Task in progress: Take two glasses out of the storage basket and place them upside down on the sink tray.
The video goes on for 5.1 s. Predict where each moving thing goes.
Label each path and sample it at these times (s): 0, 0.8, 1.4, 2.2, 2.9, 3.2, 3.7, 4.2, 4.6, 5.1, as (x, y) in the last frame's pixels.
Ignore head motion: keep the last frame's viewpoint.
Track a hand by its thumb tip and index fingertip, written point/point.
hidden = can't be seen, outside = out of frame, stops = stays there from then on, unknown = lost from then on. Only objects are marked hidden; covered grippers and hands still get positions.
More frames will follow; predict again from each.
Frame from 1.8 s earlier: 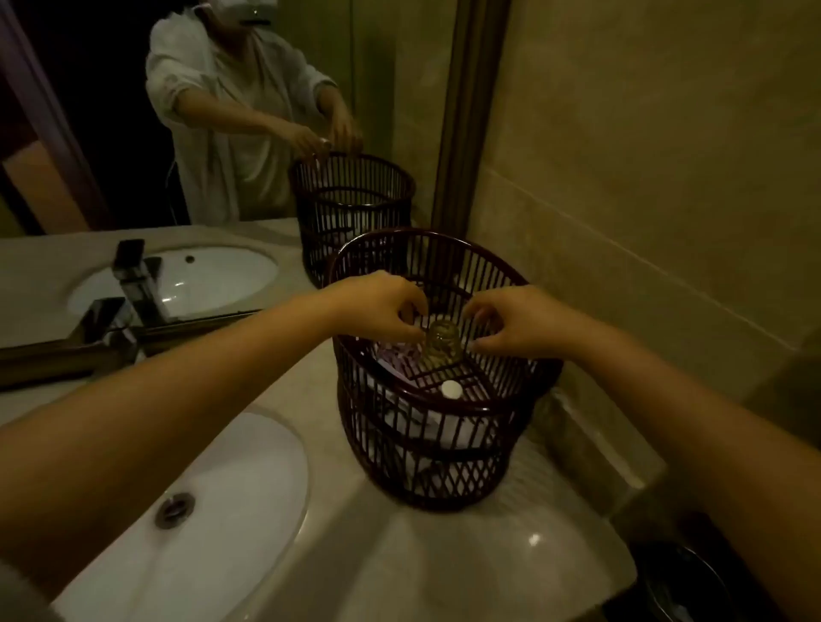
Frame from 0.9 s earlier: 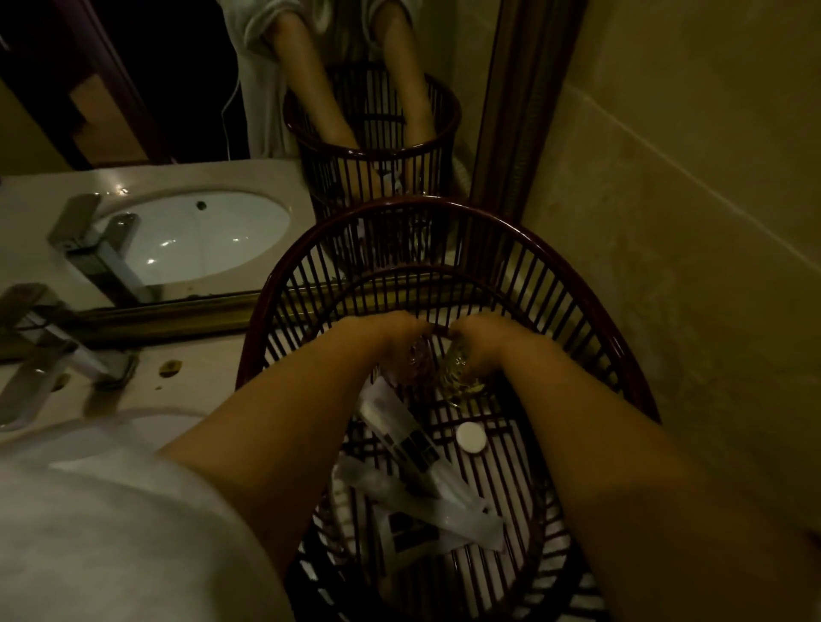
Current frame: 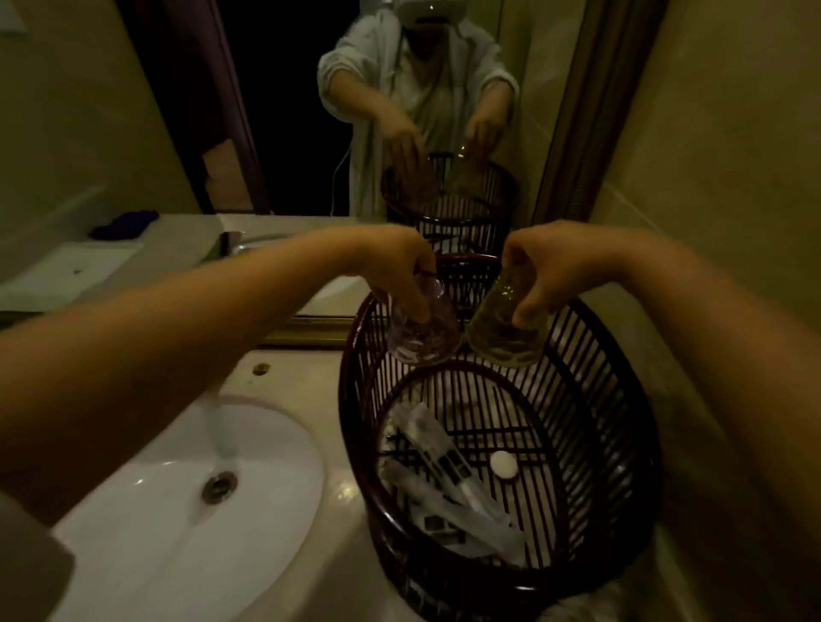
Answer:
purple glass: (423, 323) outside outside outside outside outside outside outside outside outside
yellow glass: (508, 321) outside outside outside outside outside outside outside stops
left hand: (425, 315)/(433, 282) outside outside outside outside outside outside outside outside outside
right hand: (514, 324)/(500, 274) outside outside outside outside outside outside outside outside outside

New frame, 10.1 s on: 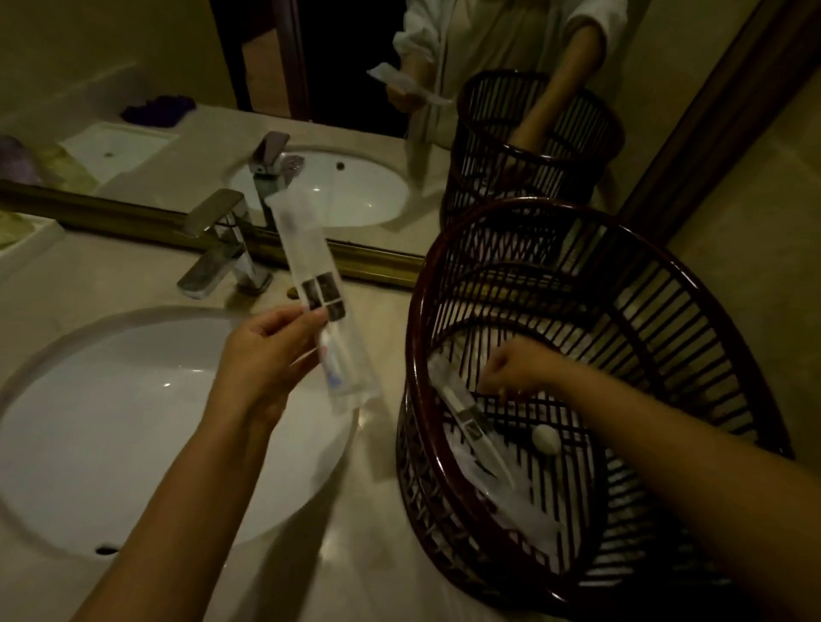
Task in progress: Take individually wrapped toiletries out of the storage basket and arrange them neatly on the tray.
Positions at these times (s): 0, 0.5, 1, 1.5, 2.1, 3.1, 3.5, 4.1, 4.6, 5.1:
wrapped toothbrush packet: (323, 299) (342, 329) (338, 339) (338, 339) (319, 331) (274, 334) (282, 357) (306, 358) (308, 368) (309, 378)
wrapped toothbrush packet: (472, 423) (466, 419) (471, 465) (482, 438) (291, 291) (252, 325) (274, 345) (301, 344) (304, 354) (304, 366)
wrapped comb packet: (503, 496) (503, 496) (500, 502) (477, 445) (327, 286) (278, 338) (302, 362) (323, 356) (326, 365) (329, 378)
small round white soap: (546, 439) (546, 439) (546, 439) (546, 439) (546, 439) (546, 439) (546, 439) (542, 437) (509, 432) (502, 472)
left hand: (321, 316)/(324, 312) (339, 344)/(342, 344) (335, 352)/(340, 352) (338, 353)/(343, 354) (321, 329)/(333, 335) (307, 330)/(315, 323) (300, 363)/(310, 362) (316, 372)/(325, 371) (318, 375)/(325, 371) (319, 386)/(326, 382)
right hand: (479, 390)/(484, 389) (472, 427)/(480, 423) (472, 474)/(470, 464) (477, 435)/(476, 426) (379, 281)/(377, 264) (318, 313)/(320, 296) (539, 378)/(538, 370) (543, 446)/(534, 420) (508, 437)/(495, 428) (495, 471)/(481, 464)

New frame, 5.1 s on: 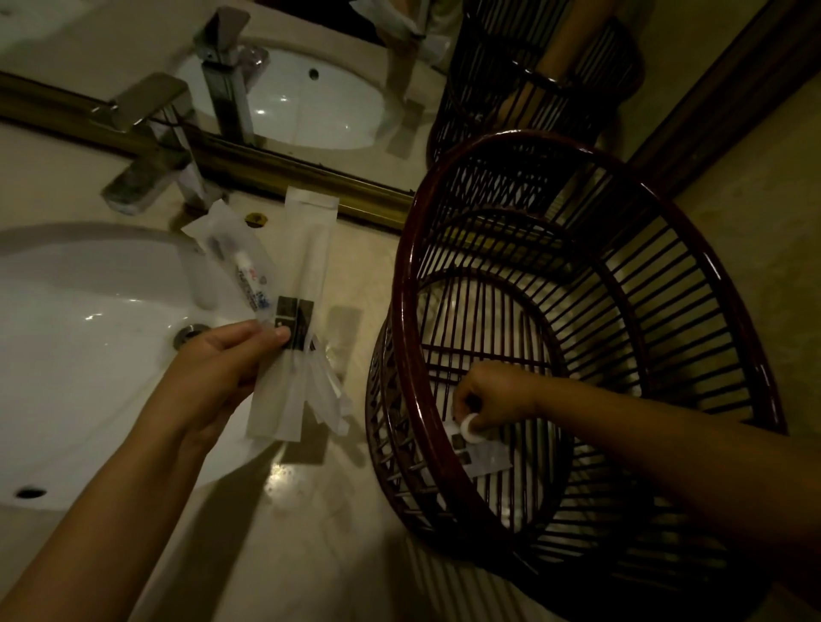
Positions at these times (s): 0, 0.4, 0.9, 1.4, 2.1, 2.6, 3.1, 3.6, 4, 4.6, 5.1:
wrapped toothbrush packet: (269, 321) (240, 341) (96, 398) outside outside outside outside outside outside outside outside
wrapped toothbrush packet: (263, 305) (229, 326) (68, 377) outside outside outside outside outside outside outside outside
wrapped comb packet: (294, 322) (260, 338) (125, 387) outside outside outside outside outside outside outside outside
small round white soap: (473, 427) (500, 351) (587, 237) hidden outside outside outside outside outside outside outside
small square toiletry packet: (475, 449) (478, 366) (517, 252) hidden hidden outside outside outside outside outside outside
left hand: (282, 329)/(291, 326) (250, 347)/(261, 343) (105, 403)/(119, 392) outside outside outside outside outside outside outside outside
right hand: (466, 425)/(453, 417) (487, 339)/(475, 334) (569, 210)/(522, 175) outside outside outside outside outside outside outside outside

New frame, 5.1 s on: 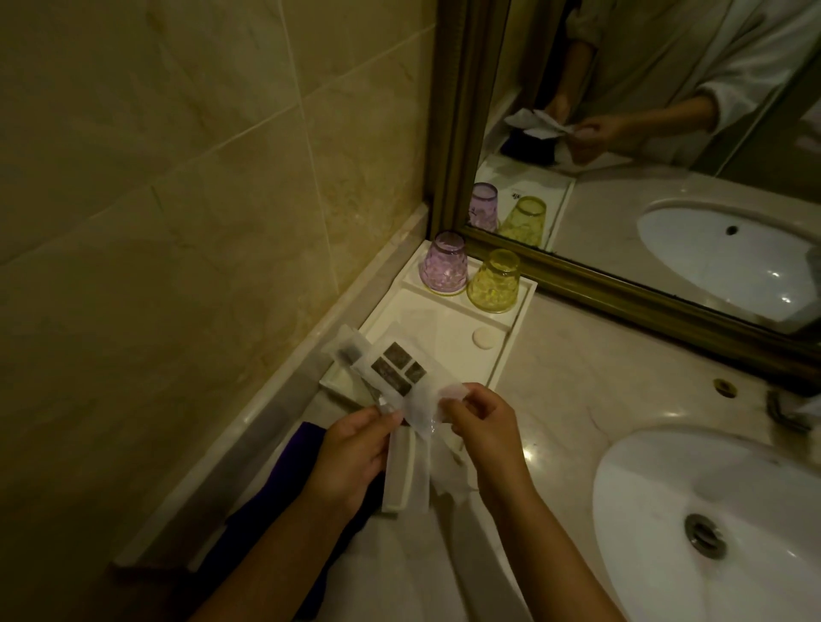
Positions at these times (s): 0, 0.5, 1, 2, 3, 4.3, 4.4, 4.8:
wrapped toothbrush packet: (389, 400) (363, 411) (360, 417) (380, 430) (357, 471) (371, 438) (372, 438) (395, 449)
wrapped toothbrush packet: (367, 367) (360, 403) (360, 408) (378, 416) (363, 466) (403, 432) (415, 432) (444, 434)
wrapped comb packet: (409, 442) (386, 419) (386, 424) (412, 434) (381, 350) (380, 337) stops
small square toiletry packet: (410, 381) (479, 376) (449, 402) stops
left hand: (398, 411)/(409, 399) (369, 425)/(378, 414) (370, 431)/(375, 419) (385, 436)/(394, 432) (349, 469)/(356, 457) (371, 444)/(379, 443) (369, 446)/(377, 442) (389, 441)/(401, 445)
right hand: (440, 399)/(437, 398) (487, 353)/(481, 355) (464, 376)/(460, 349) (418, 433)/(423, 443) (370, 372)/(383, 330) (411, 448)/(410, 451) (427, 435)/(425, 440) (455, 410)/(444, 413)

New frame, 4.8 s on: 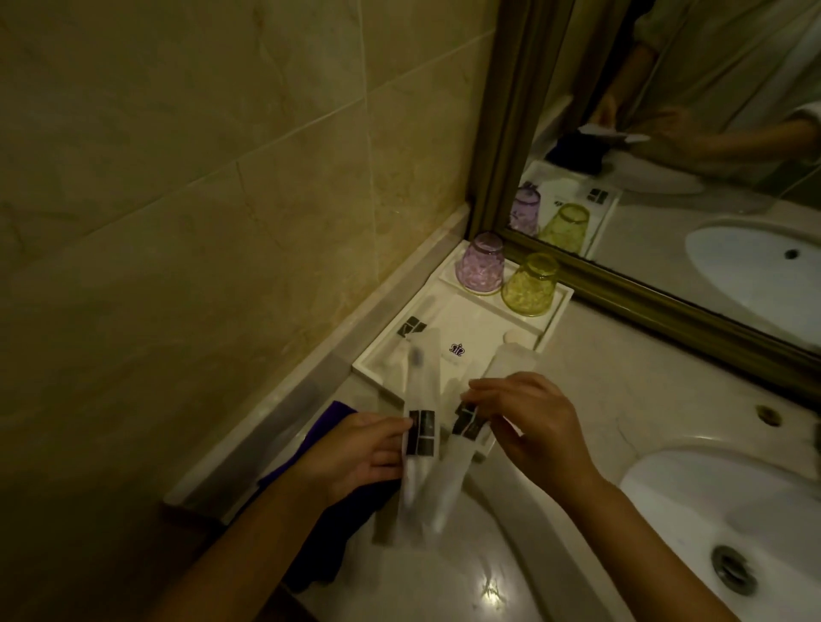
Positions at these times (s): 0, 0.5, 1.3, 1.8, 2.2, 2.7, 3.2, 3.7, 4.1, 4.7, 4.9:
wrapped toothbrush packet: (421, 432) (421, 426) (387, 434) (387, 431) (387, 429) (400, 411) (469, 339) (448, 351) stops
wrapped toothbrush packet: (471, 421) (444, 431) (463, 336) (442, 331) (430, 335) stops
left hand: (416, 423)/(427, 430) (426, 451)/(436, 446) (380, 430)/(385, 431) (380, 430)/(391, 435) (380, 426)/(391, 432) (396, 405)/(399, 409) (412, 382)/(406, 346) (431, 420)/(432, 367) (428, 421)/(427, 373) (429, 423)/(434, 366) (399, 411)/(402, 359)
right hand: (483, 399)/(472, 401) (464, 409)/(460, 389) (458, 343)/(467, 346) (434, 336)/(459, 316) (409, 362)/(436, 326) (404, 391)/(405, 394) (476, 331)/(481, 336) (454, 341)/(473, 338) (448, 353)/(470, 316) (443, 358)/(459, 317) (440, 379)/(451, 339)

